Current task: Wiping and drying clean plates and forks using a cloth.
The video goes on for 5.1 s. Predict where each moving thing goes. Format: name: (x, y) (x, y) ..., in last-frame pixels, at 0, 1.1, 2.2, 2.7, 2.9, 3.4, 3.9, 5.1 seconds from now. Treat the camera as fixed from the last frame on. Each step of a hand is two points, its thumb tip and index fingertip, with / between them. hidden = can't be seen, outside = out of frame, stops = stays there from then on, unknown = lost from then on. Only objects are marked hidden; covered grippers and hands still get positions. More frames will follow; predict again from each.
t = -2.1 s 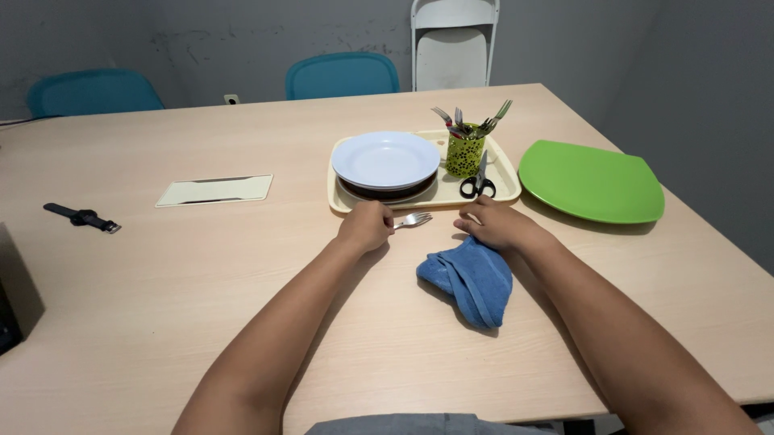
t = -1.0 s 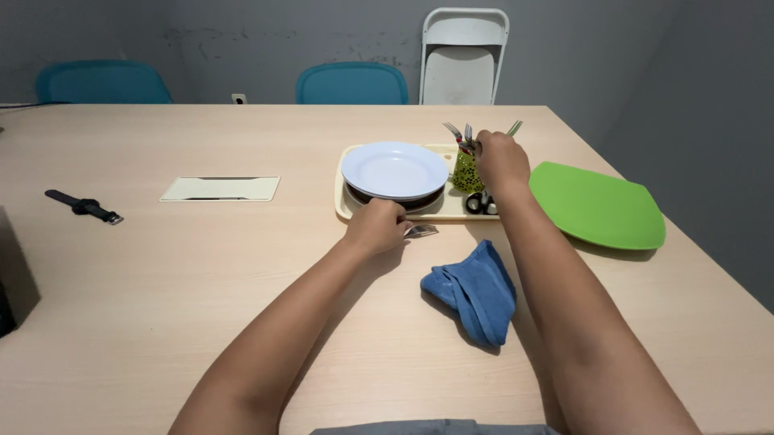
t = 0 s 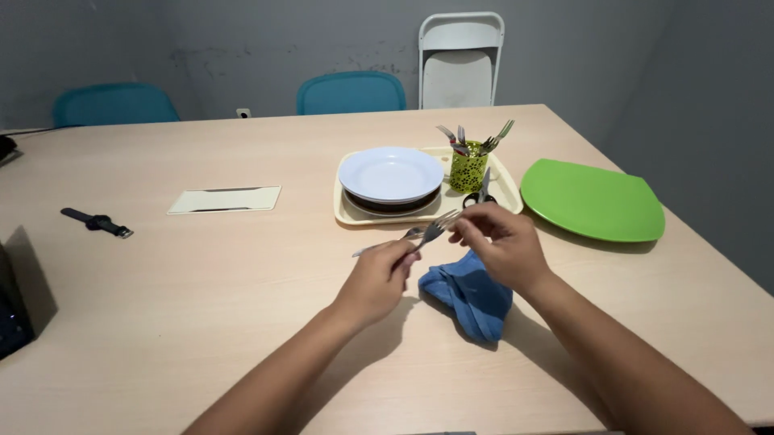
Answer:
blue cloth: (469, 296) (469, 296) (443, 322) (440, 295) (439, 281) (426, 274) (390, 270) (391, 240)
metal fork: (423, 239) (389, 236) (396, 231) (395, 260) (409, 279) (420, 276) (403, 225) (377, 161)
left hand: (416, 255)/(421, 259) (382, 254)/(389, 258) (388, 251)/(396, 243) (389, 279)/(394, 274) (409, 287)/(410, 282) (418, 286)/(424, 284) (406, 242)/(410, 242) (399, 175)/(399, 168)
right hand: (459, 224)/(455, 217) outside (428, 308)/(419, 281) (450, 270)/(436, 244) (449, 262)/(445, 240) (430, 252)/(428, 236) (415, 202)/(414, 188) unknown

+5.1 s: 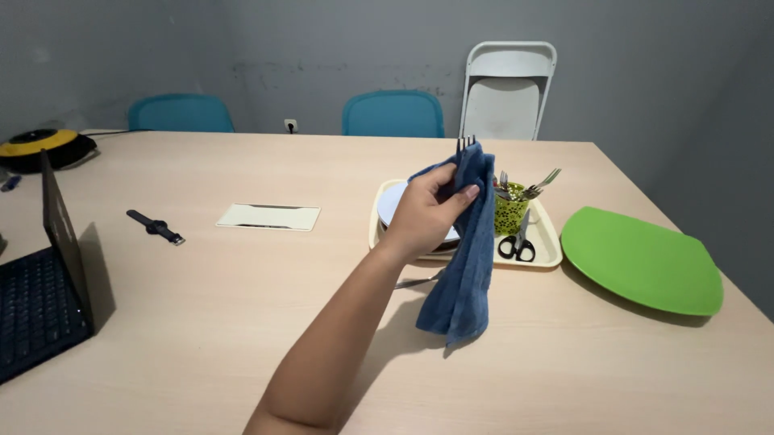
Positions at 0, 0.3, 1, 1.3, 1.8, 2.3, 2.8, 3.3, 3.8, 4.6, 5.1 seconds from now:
blue cloth: (469, 251) (470, 255) (471, 265) (485, 260) (482, 264) (484, 260) (489, 249) (496, 259) (477, 253) (498, 270) (493, 272)
metal fork: (461, 175) (459, 175) (485, 188) (478, 180) (475, 185) (487, 189) (476, 200) (476, 210) (477, 176) (486, 192) (467, 186)
left hand: (481, 191)/(481, 184) (481, 188)/(479, 185) (487, 204)/(487, 205) (488, 193)/(491, 195) (484, 200)/(475, 205) (495, 217)/(486, 208) (486, 196)/(485, 202) (488, 199)/(480, 204) (476, 189)/(466, 201) (479, 185)/(479, 185) (436, 162)/(440, 162)

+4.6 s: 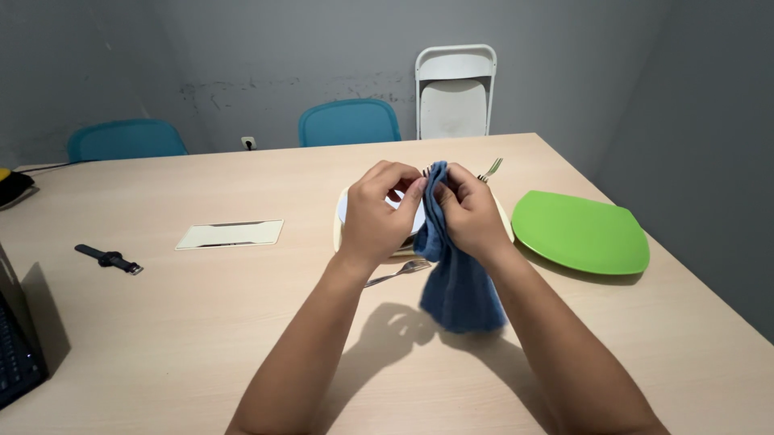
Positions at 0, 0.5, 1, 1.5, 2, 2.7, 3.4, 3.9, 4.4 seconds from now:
blue cloth: (453, 260) (448, 262) (448, 262) (469, 249) (471, 232) (473, 239) (488, 231) (483, 237) (482, 236)
metal fork: (432, 187) (413, 183) (390, 161) (377, 163) (436, 192) (436, 196) stops
left hand: (423, 181)/(423, 181) (380, 163)/(383, 163) (391, 165)/(391, 159) (380, 164)/(389, 178) (432, 202)/(434, 218) (431, 208)/(430, 224) (437, 209)/(439, 222) (435, 208)/(441, 214) (440, 203)/(448, 208)
right hand: (433, 184)/(425, 182) (418, 186)/(412, 192) (420, 184)/(415, 190) (444, 173)/(449, 156) (467, 161)/(474, 157) (462, 162)/(466, 161) (498, 142)/(504, 142) (472, 157)/(481, 152) (473, 162)/(474, 150)

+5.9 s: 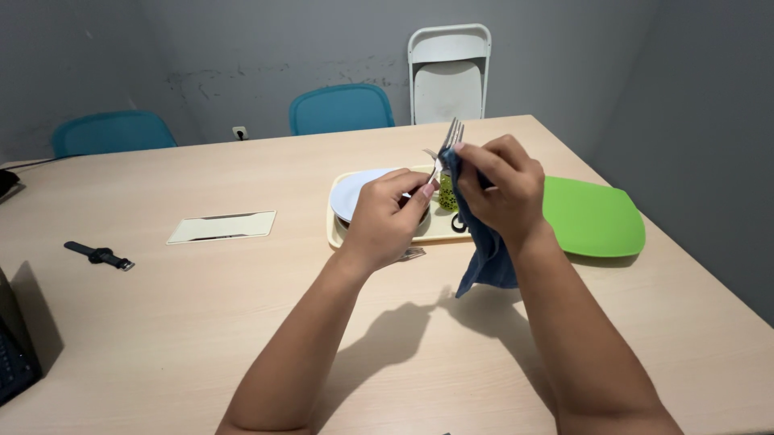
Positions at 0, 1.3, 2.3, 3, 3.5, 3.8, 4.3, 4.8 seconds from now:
blue cloth: (483, 236) (481, 232) (471, 239) (451, 244) (447, 238) (437, 245) (442, 228) (452, 220)
metal fork: (434, 174) (434, 177) (432, 171) (419, 160) (421, 159) (420, 160) (369, 149) (421, 158)
left hand: (428, 185)/(439, 189) (426, 188)/(438, 193) (416, 193)/(429, 191) (445, 199)/(441, 186) (437, 196)/(432, 194) (443, 198)/(428, 201) (396, 171)/(390, 178) (407, 181)/(427, 184)
right hand: (467, 155)/(454, 149) (468, 155)/(453, 154) (446, 166)/(429, 169) (470, 143)/(466, 134) (462, 137)/(454, 132) (425, 177)/(435, 138) (456, 164)/(449, 154) (473, 143)/(468, 144)

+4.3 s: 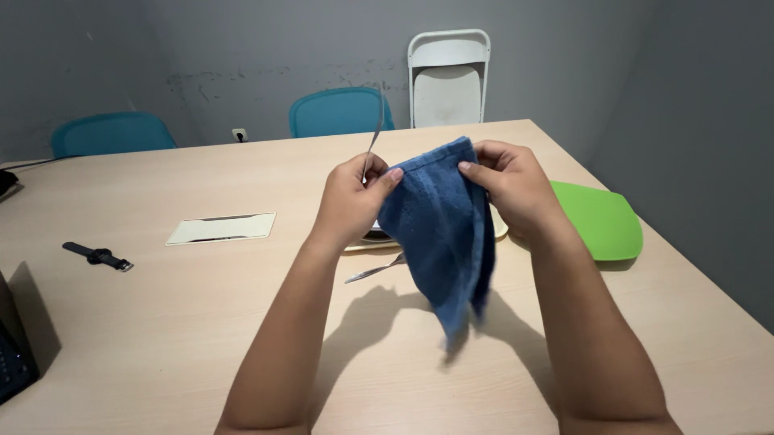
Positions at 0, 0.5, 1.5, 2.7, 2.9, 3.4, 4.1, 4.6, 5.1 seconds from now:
blue cloth: (441, 230) (452, 223) (434, 207) (439, 247) (435, 241) (431, 239) (437, 246) (434, 247) (430, 249)
metal fork: (370, 151) (421, 161) (436, 213) (452, 229) (447, 229) (445, 228) (425, 198) (426, 194) (375, 168)
left hand: (397, 173)/(391, 180) (408, 183)/(427, 186) (445, 209)/(431, 216) (412, 180)/(415, 176) (407, 177)/(410, 172) (417, 189)/(419, 188) (391, 163)/(392, 164) (399, 174)/(399, 173) (327, 140)/(327, 139)
right hand: (456, 167)/(449, 156) (473, 146)/(468, 147) (456, 154)/(451, 146) (428, 167)/(419, 179) (422, 167)/(412, 177) (437, 159)/(427, 167) (408, 179)/(402, 184) (409, 183)/(402, 188) (408, 196)/(401, 194)

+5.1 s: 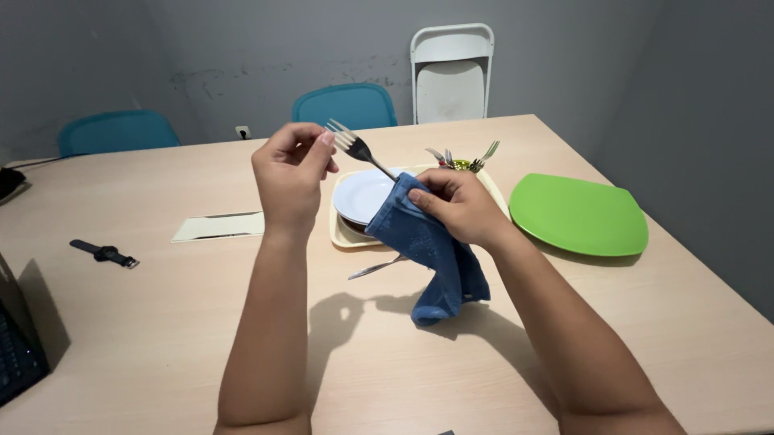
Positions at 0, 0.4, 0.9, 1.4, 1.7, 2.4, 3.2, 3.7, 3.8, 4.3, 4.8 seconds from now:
blue cloth: (432, 245) (441, 246) (433, 246) (428, 249) (439, 240) (464, 223) (453, 229) (457, 231) (451, 231) (459, 231) (461, 221)
metal fork: (376, 164) (433, 196) (367, 155) (361, 145) (357, 142) (423, 167) (424, 172) (423, 174) (421, 174) (423, 175) (427, 178)
left hand: (327, 136)/(328, 135) (404, 175)/(407, 174) (313, 128)/(317, 129) (374, 148)/(379, 157) (357, 148)/(370, 158) (416, 179)/(420, 190) (414, 185)/(417, 195) (413, 186)/(417, 195) (413, 188)/(417, 196) (413, 189)/(420, 195) (417, 192)/(426, 200)
right hand: (409, 192)/(402, 191) (416, 182)/(410, 182) (410, 188)/(408, 189) (402, 193)/(401, 186) (416, 182)/(414, 172) (461, 144)/(465, 132) (447, 152)/(447, 141) (444, 163)/(442, 149) (434, 168)/(433, 154) (445, 166)/(444, 152) (463, 146)/(460, 133)

